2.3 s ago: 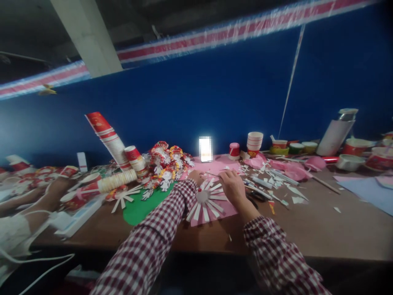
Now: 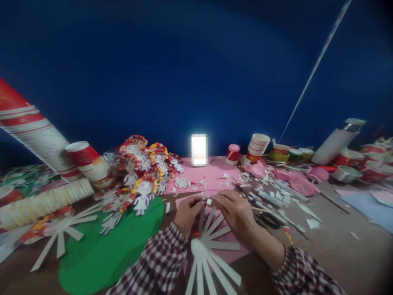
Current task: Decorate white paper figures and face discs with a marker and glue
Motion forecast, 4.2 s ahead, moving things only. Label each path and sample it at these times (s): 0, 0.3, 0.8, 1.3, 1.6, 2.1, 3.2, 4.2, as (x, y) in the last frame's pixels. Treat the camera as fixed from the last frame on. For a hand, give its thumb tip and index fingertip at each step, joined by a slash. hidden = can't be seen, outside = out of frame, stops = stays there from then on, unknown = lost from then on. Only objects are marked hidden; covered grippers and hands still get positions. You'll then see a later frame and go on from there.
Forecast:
paper cup cut into radial strips: (200, 246) (203, 246) (206, 248) (207, 250) (208, 250) (208, 245) (208, 247) (206, 248)
thin wooden stick: (236, 201) (237, 204) (250, 205) (251, 203) (251, 203) (250, 200) (251, 204) (249, 209)
left hand: (207, 202)/(207, 201) (208, 202)/(208, 200) (210, 203)/(209, 201) (209, 203)/(209, 202) (210, 204)/(210, 203) (208, 200)/(209, 205) (208, 201)/(209, 205) (211, 207)/(210, 209)
right hand: (218, 202)/(211, 197) (218, 202)/(210, 198) (217, 203)/(211, 201) (215, 203)/(210, 198) (217, 204)/(208, 201) (216, 204)/(208, 202) (214, 204)/(211, 203) (214, 204)/(213, 207)

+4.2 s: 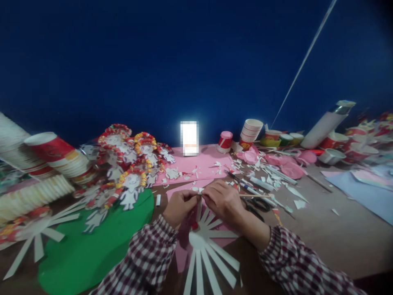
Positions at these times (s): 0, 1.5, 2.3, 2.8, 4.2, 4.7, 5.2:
paper cup cut into radial strips: (198, 238) (199, 232) (200, 231) (198, 230) (200, 227) (199, 224) (201, 223)
left hand: (202, 197)/(201, 199) (202, 193)/(202, 197) (200, 192)/(200, 201) (201, 192)/(199, 202) (202, 191)/(199, 203) (201, 195)/(202, 196) (202, 195)/(197, 188)

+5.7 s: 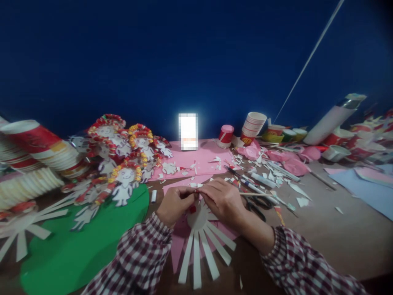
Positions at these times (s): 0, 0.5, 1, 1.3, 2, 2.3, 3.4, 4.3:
left hand: (200, 195)/(200, 198) (201, 194)/(197, 202) (199, 187)/(195, 202) (198, 187)/(196, 201) (199, 191)/(201, 194) stops

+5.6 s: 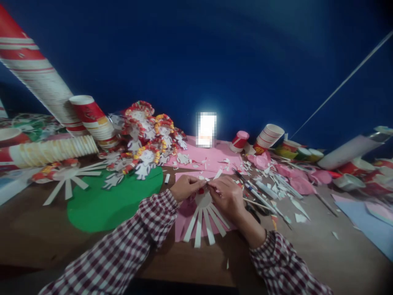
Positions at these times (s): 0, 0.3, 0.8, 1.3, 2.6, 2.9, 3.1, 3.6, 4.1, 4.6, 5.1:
left hand: (208, 181)/(202, 192) (208, 182)/(202, 191) (207, 183)/(203, 191) (209, 185)/(204, 191) (208, 183)/(203, 191) (207, 186)/(204, 190) (206, 187)/(204, 189) (204, 188)/(205, 187) stops

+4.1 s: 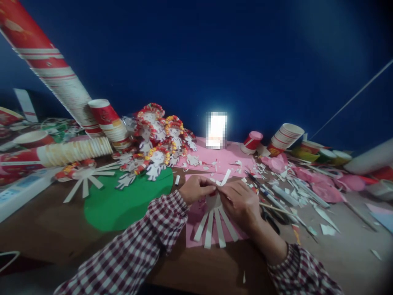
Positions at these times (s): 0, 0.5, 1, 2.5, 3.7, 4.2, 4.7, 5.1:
paper cup cut into radial strips: (214, 202) (213, 202) (214, 201) (213, 198) (209, 199) (212, 212) (212, 221) (211, 227)
thin wooden stick: (260, 204) (260, 205) (260, 202) (263, 200) (265, 206) (272, 204) (269, 203) (268, 201)
left hand: (217, 190)/(218, 189) (217, 192)/(219, 188) (217, 191)/(219, 189) (218, 186)/(216, 184) (214, 180)/(213, 182) (223, 184)/(220, 188) (221, 185)/(220, 185) (226, 189)/(223, 187)
right hand: (222, 192)/(218, 191) (221, 192)/(218, 192) (222, 192)/(218, 192) (225, 190)/(220, 187) (228, 188)/(222, 184) (234, 184)/(228, 179) (230, 187)/(224, 183) (228, 188)/(223, 186)

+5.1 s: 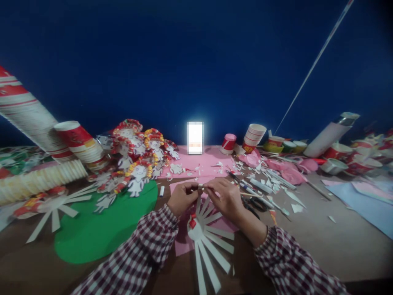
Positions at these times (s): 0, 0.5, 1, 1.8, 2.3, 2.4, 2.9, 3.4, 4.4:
left hand: (206, 190)/(205, 189) (205, 188)/(205, 190) (205, 188)/(205, 190) (203, 185)/(202, 197) (204, 187)/(201, 195) (204, 187)/(201, 195) (203, 188)/(203, 194) (205, 191)/(204, 193) (205, 187)/(199, 198)

